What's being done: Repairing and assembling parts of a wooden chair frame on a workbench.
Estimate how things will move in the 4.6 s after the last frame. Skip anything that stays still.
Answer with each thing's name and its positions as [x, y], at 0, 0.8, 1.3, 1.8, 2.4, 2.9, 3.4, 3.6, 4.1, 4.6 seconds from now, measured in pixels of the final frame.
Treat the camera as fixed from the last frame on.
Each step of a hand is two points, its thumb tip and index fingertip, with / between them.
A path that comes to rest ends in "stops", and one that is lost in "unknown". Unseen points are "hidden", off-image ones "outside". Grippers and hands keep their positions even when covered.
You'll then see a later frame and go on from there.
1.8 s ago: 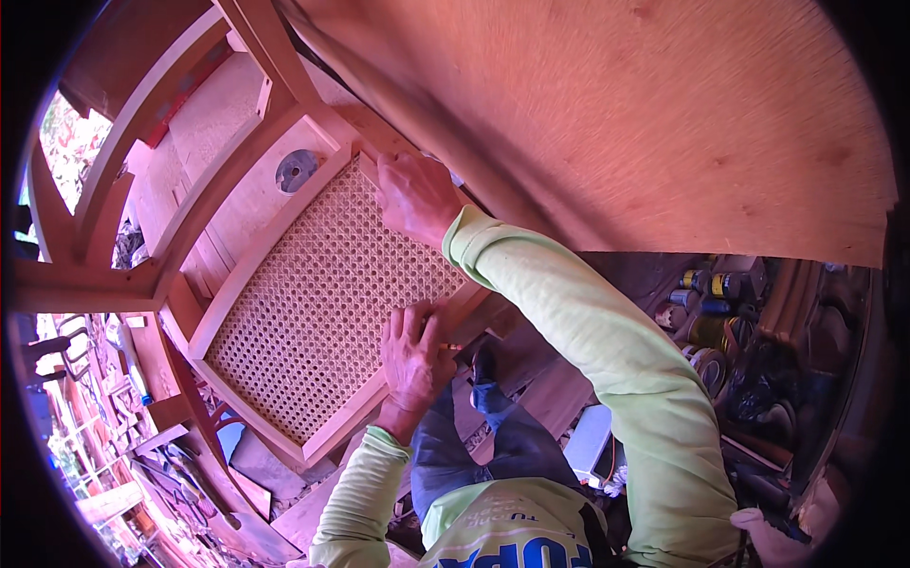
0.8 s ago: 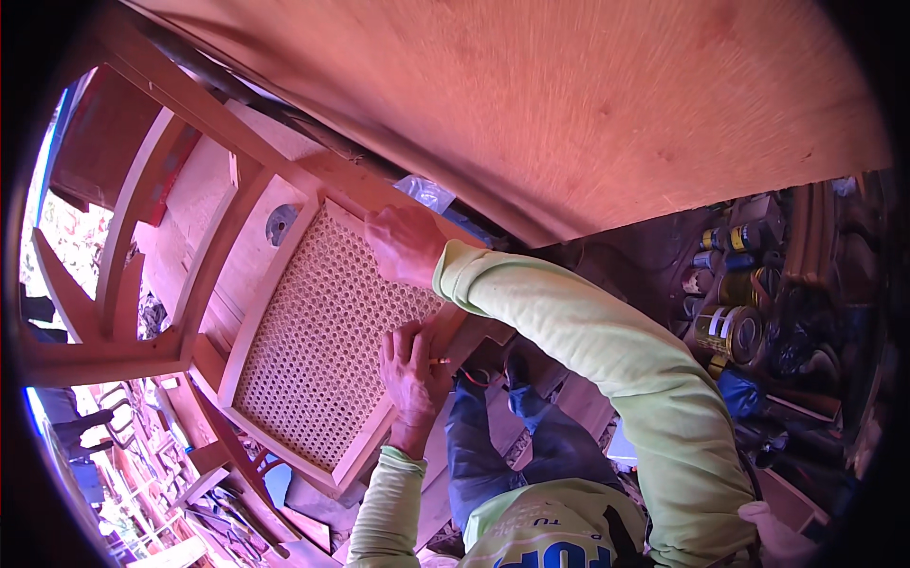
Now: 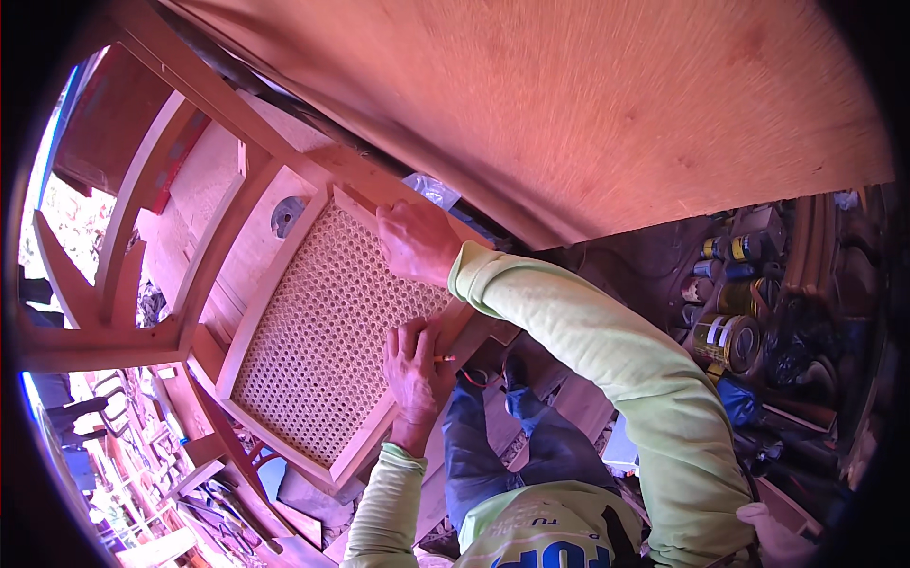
short pencil: [444, 358] [444, 357] [444, 358] [442, 359] [441, 359] [401, 277] [381, 234] [383, 228] [390, 221] [400, 229]
short wooden trim strip: [373, 222] [394, 239] [402, 246] [398, 244] [395, 245] [401, 249] [399, 246] [401, 248] [408, 243] [357, 214]
left hand: [437, 351]/[436, 323] [440, 344]/[439, 322] [441, 337]/[438, 321] [440, 337]/[437, 321] [441, 337]/[436, 321] [405, 256]/[393, 238] [391, 238]/[381, 219] [391, 235]/[381, 217] [392, 234]/[379, 212] [406, 241]/[380, 221]
right hand: [386, 241]/[391, 225] [390, 242]/[407, 221] [468, 283]/[477, 268] [463, 292]/[472, 284] [460, 295]/[472, 284] [462, 293]/[474, 285] [461, 293]/[473, 286] [460, 293]/[472, 284] [463, 245]/[477, 237] [406, 265]/[397, 243]

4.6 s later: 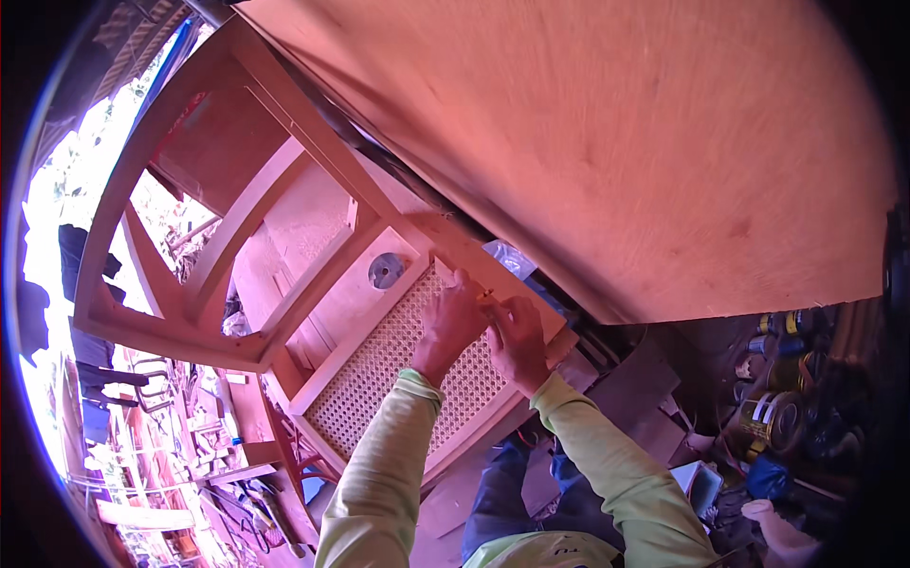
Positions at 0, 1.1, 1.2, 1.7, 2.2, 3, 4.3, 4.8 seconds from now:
short pencil: [485, 294] [459, 389] [462, 412] [477, 424] [474, 425] [512, 415] [447, 464] [446, 464]
short wooden trim strip: [449, 277] [477, 301] [472, 303] [477, 302] [475, 301] [503, 291] [508, 257] [506, 255]
left hand: [489, 306]/[467, 285] [472, 375]/[469, 372] [475, 394]/[474, 387] [468, 422]/[477, 403] [474, 415]/[477, 401] [504, 415]/[497, 394] [442, 466]/[430, 457] [439, 466]/[430, 458]
right hand: [487, 326]/[483, 307] [484, 323]/[486, 312] [480, 327]/[484, 310] [482, 315]/[486, 312] [480, 314]/[485, 310] [509, 299]/[510, 292] [522, 280]/[523, 271] [522, 278]/[524, 269]

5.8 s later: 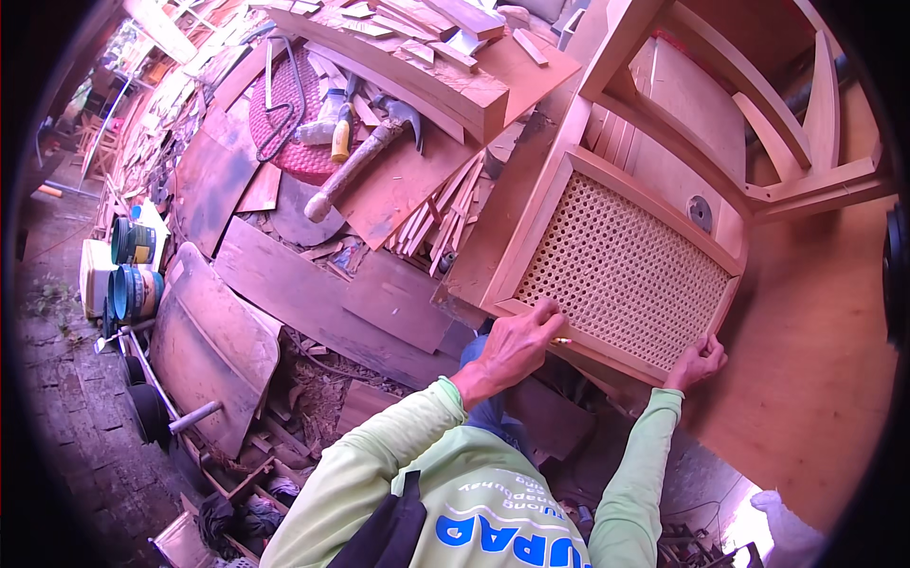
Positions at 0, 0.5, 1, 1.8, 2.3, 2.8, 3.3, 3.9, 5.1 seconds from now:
short pencil: [560, 341] [558, 337] [552, 336] [502, 292] [498, 291] [495, 294] [496, 295] [495, 289] [612, 355]
short wooden trim strip: [721, 314] [721, 314] [717, 324] [693, 307] stops
left hand: [543, 333]/[561, 325] [543, 333]/[561, 323] [539, 331]/[559, 322] [516, 295]/[521, 294] [514, 295]/[517, 292] [510, 296]/[517, 294] [510, 295]/[518, 294] [509, 293]/[515, 289] [613, 351]/[632, 346]
right hand: [705, 337]/[710, 334] [705, 335]/[710, 334] [701, 339]/[706, 336] [682, 312]/[689, 318] stops

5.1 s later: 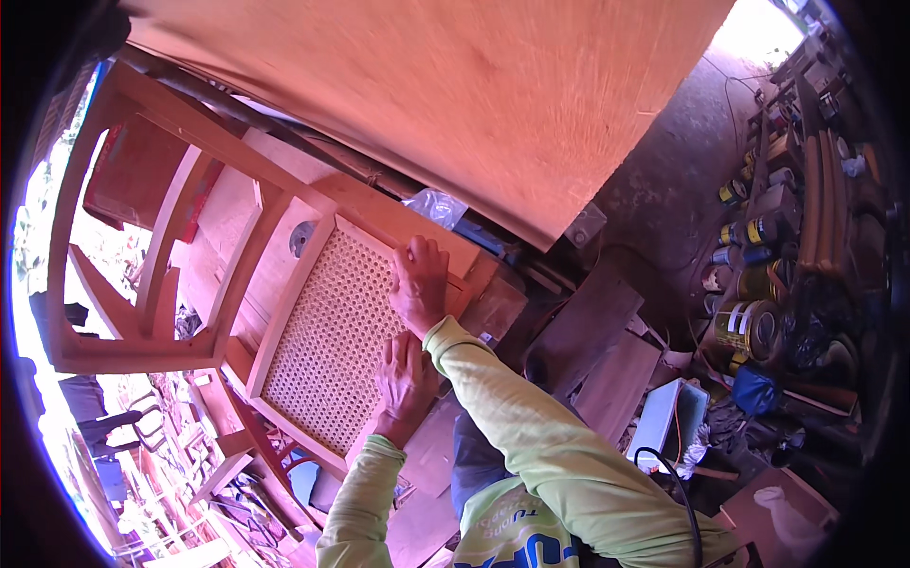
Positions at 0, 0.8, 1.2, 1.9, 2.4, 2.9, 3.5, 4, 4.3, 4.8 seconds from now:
short pencil: [425, 361] [426, 357] [431, 355] [442, 352] [445, 348] [430, 347] [436, 343] [443, 337] [445, 330] hidden
short wooden trim strip: [388, 253] [389, 255] [393, 256] [395, 251] [392, 244] [376, 248] [388, 243] [392, 240] [393, 239] [407, 221]
left hand: [425, 356]/[419, 338] [427, 357]/[420, 339] [431, 359]/[423, 341] [445, 357]/[433, 340] [437, 356]/[425, 334] [432, 349]/[423, 334] [433, 343]/[428, 330] [439, 341]/[432, 330] [443, 337]/[433, 327] [447, 335]/[437, 323]
right hand: [396, 267]/[397, 260] [398, 285]/[399, 258] [400, 286]/[401, 258] [403, 263]/[407, 250] [398, 259]/[404, 246] [386, 253]/[386, 246] [392, 255]/[390, 238] [398, 260]/[398, 241] [400, 257]/[401, 239] [411, 244]/[410, 230]

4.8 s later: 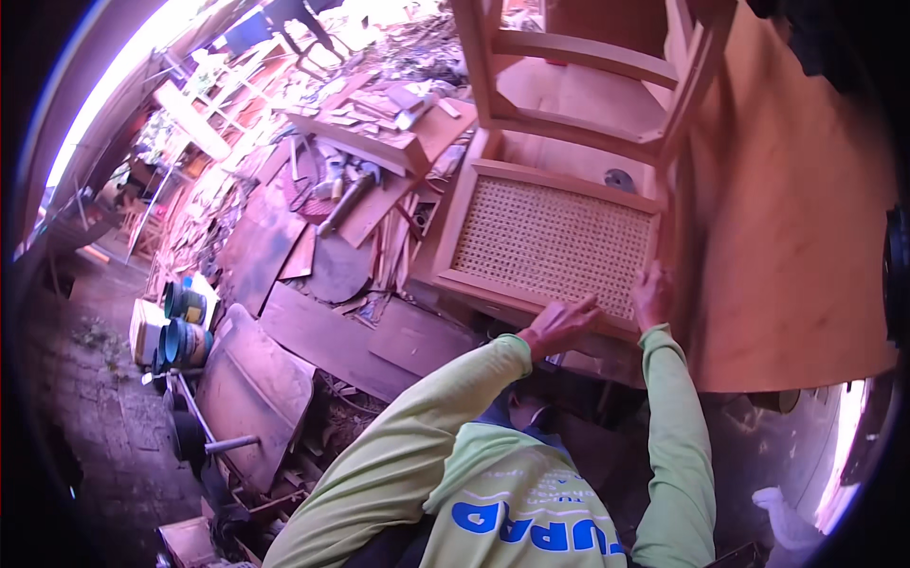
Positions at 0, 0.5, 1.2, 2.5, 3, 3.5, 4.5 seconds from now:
short pencil: hidden hidden [575, 347] [571, 349] [570, 345] [571, 344] [556, 320]
short wooden trim strip: [650, 260] [662, 257] [636, 267] [632, 268] [633, 266] [633, 266] [637, 256]
left hand: [580, 326]/[588, 314] [586, 329]/[597, 315] [568, 343]/[579, 328] [561, 341]/[574, 328] [563, 338]/[574, 325] [562, 339]/[575, 326] [559, 321]/[570, 309]
right hand: [633, 269]/[643, 265] [649, 274]/[659, 263] [628, 278]/[642, 267] [621, 282]/[636, 271] [624, 278]/[638, 268] [618, 285]/[634, 273] [621, 269]/[638, 261]

